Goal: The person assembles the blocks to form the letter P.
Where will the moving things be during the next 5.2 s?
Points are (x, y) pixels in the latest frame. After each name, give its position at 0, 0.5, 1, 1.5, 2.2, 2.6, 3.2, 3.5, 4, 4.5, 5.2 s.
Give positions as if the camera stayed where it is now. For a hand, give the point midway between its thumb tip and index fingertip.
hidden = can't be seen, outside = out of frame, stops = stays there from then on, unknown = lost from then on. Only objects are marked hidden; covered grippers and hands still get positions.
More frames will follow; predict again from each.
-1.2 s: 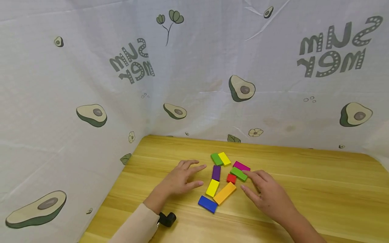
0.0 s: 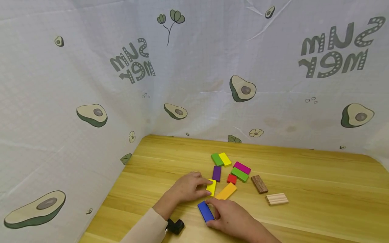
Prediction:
yellow block: (211, 188) (207, 186) (200, 177) (206, 165) (213, 157) (214, 154) (213, 150) stops
blue block: (206, 212) (207, 213) (208, 215) (213, 211) (217, 199) (217, 196) (215, 184) (209, 175) (208, 175) (211, 166) (212, 161)
left hand: (219, 191) (214, 190) (208, 180) (213, 166) (219, 157) (220, 152) (220, 149) stops
right hand: (213, 219) (212, 218) (214, 220) (218, 215) (223, 203) (222, 200) (221, 187) (216, 178) (214, 177) (218, 168) (218, 164)

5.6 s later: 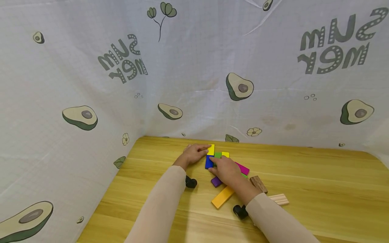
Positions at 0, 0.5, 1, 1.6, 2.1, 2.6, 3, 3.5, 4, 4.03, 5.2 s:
purple block: (216, 182) (216, 182) (218, 180) (216, 180) (208, 178) (207, 177) stops
left hand: (217, 149) (218, 150) (219, 152) (219, 152) (219, 152) (219, 152) (219, 152) (219, 152) (220, 155) stops
right hand: (217, 165) (219, 166) (226, 181) (224, 182) (216, 180) (215, 179) (215, 178) (221, 172) (235, 162) stops

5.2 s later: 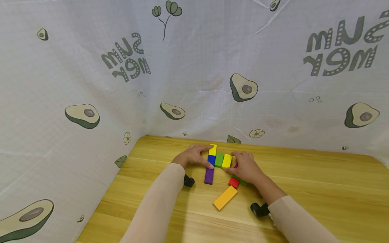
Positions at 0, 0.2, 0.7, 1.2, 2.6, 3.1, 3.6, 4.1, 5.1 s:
yellow block: (227, 161) (226, 163) (215, 175) (206, 195) stops
right hand: (235, 164) (234, 165) (223, 178) (213, 198) (212, 195) (212, 195) (212, 195) (212, 197) (236, 197)

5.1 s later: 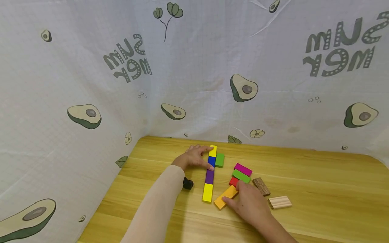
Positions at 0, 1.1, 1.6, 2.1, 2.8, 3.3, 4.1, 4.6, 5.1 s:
long orange block: (226, 197) (226, 202) (218, 205) (204, 220) stops
right hand: (236, 197) (233, 205) (224, 209) (212, 225) (210, 225) (212, 226) (221, 212) (266, 188) (273, 195)

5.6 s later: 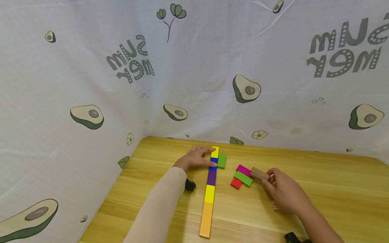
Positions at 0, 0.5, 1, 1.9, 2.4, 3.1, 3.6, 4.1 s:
dark brown wooden block: (260, 174) (245, 157) (231, 148) (226, 148) stops
right hand: (272, 179) (257, 160) (243, 148) (238, 147) stops

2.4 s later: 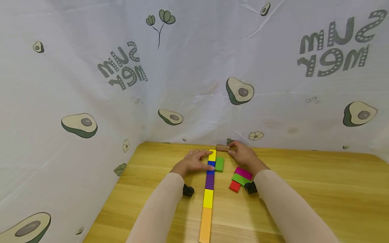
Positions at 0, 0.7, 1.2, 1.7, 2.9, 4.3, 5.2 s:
green block: (219, 165) (219, 165) (219, 165) (219, 165) (221, 166) (234, 156) (238, 149)
right hand: (236, 149) (236, 149) (237, 149) (237, 149) (232, 163) (247, 157) (252, 150)

